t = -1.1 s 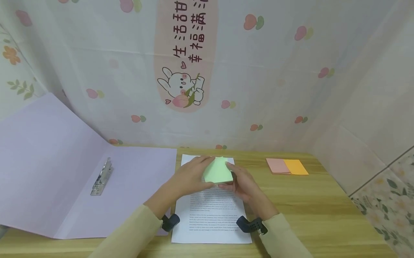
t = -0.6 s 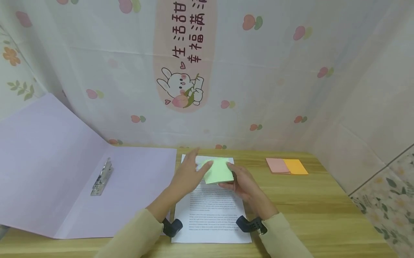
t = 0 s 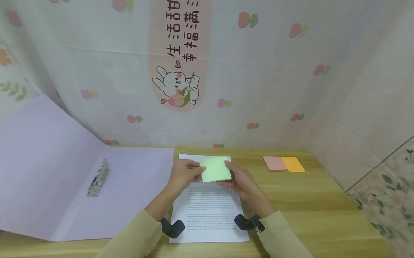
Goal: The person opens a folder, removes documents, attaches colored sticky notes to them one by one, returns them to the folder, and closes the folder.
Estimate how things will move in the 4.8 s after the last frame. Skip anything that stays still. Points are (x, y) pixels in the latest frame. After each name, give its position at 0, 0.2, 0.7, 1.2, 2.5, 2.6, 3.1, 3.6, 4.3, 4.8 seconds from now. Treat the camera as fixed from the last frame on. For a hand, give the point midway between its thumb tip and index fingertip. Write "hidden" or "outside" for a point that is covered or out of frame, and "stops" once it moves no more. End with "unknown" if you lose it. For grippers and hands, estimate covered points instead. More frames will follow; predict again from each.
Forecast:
green sticky note pad: (217, 171) (219, 170) (251, 171) (270, 193) (271, 196) stops
single green sticky note: (215, 168) (216, 167) (207, 174) (205, 175) (199, 178) (199, 178) (197, 180) stops
left hand: (205, 169) (204, 168) (201, 171) (199, 172) (194, 174) (193, 175) (192, 176) (192, 175) (191, 173) (188, 174)
right hand: (225, 163) (231, 160) (256, 167) (273, 189) (278, 190) (278, 191) (278, 192) (258, 175) (208, 169) (206, 173)

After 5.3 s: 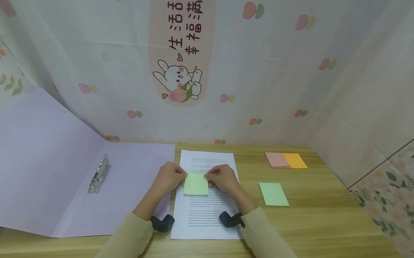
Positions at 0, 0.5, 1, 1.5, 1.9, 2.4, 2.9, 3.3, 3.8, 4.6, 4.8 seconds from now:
left hand: (187, 177) (187, 178) (187, 179) (187, 179) (192, 179) (195, 187) unknown
right hand: (208, 177) (208, 179) (208, 179) (208, 179) (203, 179) (195, 183) (203, 184) (207, 185) (207, 186) (236, 180) (248, 172)

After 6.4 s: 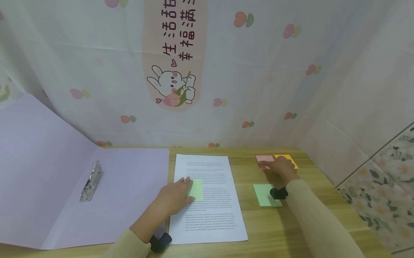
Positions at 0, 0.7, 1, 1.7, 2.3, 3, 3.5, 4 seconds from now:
pink sticky note pad: (265, 161) (264, 163) (265, 163) (262, 161) (258, 159) (232, 169) (222, 175) (223, 176)

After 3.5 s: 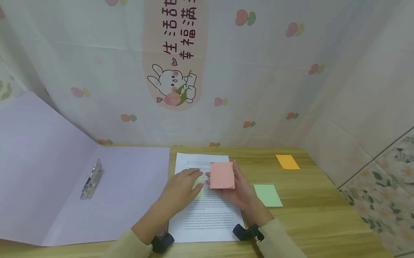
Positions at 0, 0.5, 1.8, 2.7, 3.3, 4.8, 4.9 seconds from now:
single pink sticky note: hidden hidden (214, 175) (212, 172) (210, 167) (207, 163) (207, 163)
left hand: (206, 182) (228, 185) (214, 169) (209, 168) (205, 166) (203, 164) (203, 163)
right hand: (225, 162) (223, 163) (213, 177) (216, 175) (217, 177) (227, 180) (228, 180)

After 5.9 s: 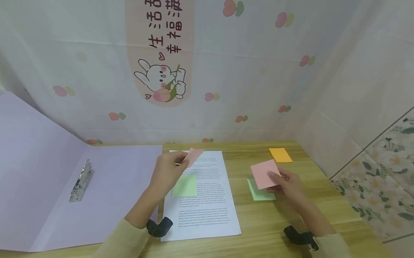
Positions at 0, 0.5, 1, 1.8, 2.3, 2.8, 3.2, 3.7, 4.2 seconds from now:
pink sticky note pad: (266, 174) (286, 183) (282, 185) stops
single pink sticky note: (193, 157) (196, 157) (196, 157) (197, 158) (201, 160) (207, 164) (210, 168) (209, 176) (214, 176)
left hand: (192, 160) (193, 160) (194, 161) (194, 161) (198, 166) (203, 170) (206, 173) (203, 168) (205, 172)
right hand: (272, 171) (294, 181) (292, 183) (289, 185) (248, 172) (217, 167) (223, 167) (221, 172) (221, 168)

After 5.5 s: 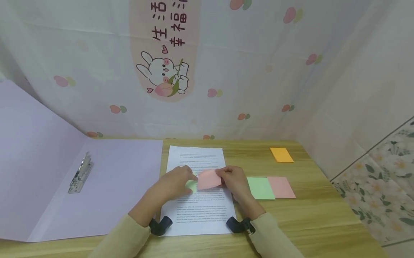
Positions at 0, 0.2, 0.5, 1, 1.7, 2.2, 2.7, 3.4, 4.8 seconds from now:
left hand: (195, 187) (197, 184) (199, 183) (199, 183) stops
right hand: (219, 173) (219, 173) (218, 173) (218, 172) (218, 173) (218, 175) (217, 175) (201, 180) (212, 181)

